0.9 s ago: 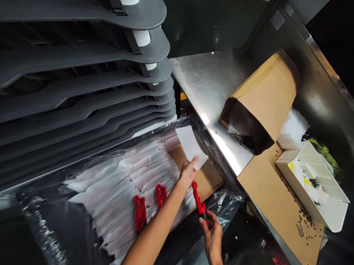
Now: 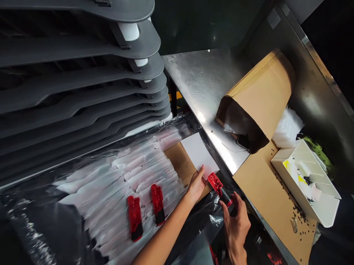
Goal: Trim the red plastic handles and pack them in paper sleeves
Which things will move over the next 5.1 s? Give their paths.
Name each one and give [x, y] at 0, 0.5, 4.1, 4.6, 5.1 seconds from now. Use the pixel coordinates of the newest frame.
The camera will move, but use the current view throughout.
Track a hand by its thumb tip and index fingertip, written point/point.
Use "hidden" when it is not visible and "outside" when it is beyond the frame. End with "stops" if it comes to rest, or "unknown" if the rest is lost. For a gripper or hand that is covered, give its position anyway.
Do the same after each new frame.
red and black plastic handle: [158, 204] [158, 204] [158, 204] [188, 195] [223, 185]
white paper sleeve: [199, 155] [211, 176] hidden hidden hidden
white paper sleeve: hidden hidden [214, 182] [204, 187] hidden
left hand: [206, 165]/[206, 166] [216, 178]/[222, 183] [207, 187]/[211, 186] [207, 188]/[208, 187] unknown
right hand: [224, 202]/[233, 192] [222, 195]/[232, 186] [163, 210]/[165, 206] unknown

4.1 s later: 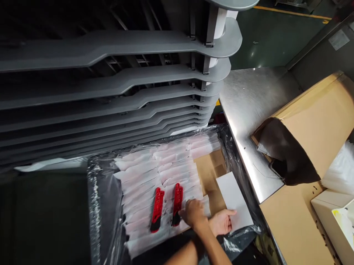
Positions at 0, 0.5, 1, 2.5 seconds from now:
red and black plastic handle: [177, 204] [208, 207] [249, 210] [253, 214]
white paper sleeve: [234, 200] [223, 202] hidden [237, 179]

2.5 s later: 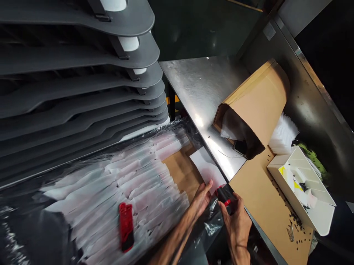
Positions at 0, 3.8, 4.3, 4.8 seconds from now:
red and black plastic handle: [126, 227] [126, 227] [126, 224] [216, 199]
white paper sleeve: hidden hidden [189, 191] [195, 163]
right hand: [221, 202]/[232, 195] [117, 243]/[137, 233] [122, 245]/[128, 236] [223, 223]/[228, 213]

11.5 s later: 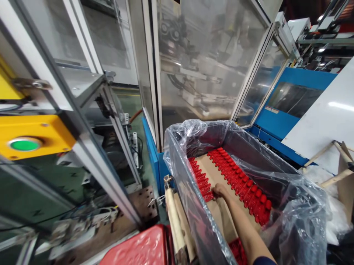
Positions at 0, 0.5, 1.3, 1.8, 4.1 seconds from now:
plain red plastic handle: [209, 196] [230, 168] outside hidden outside
right hand: [210, 191]/[213, 190] [233, 154]/[230, 155] [175, 234]/[158, 218] unknown

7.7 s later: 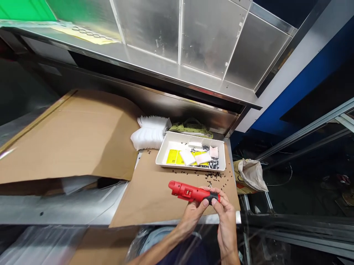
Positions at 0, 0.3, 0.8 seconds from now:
right hand: [213, 198]/[210, 195] [211, 197]/[209, 194] [209, 192]/[206, 189]

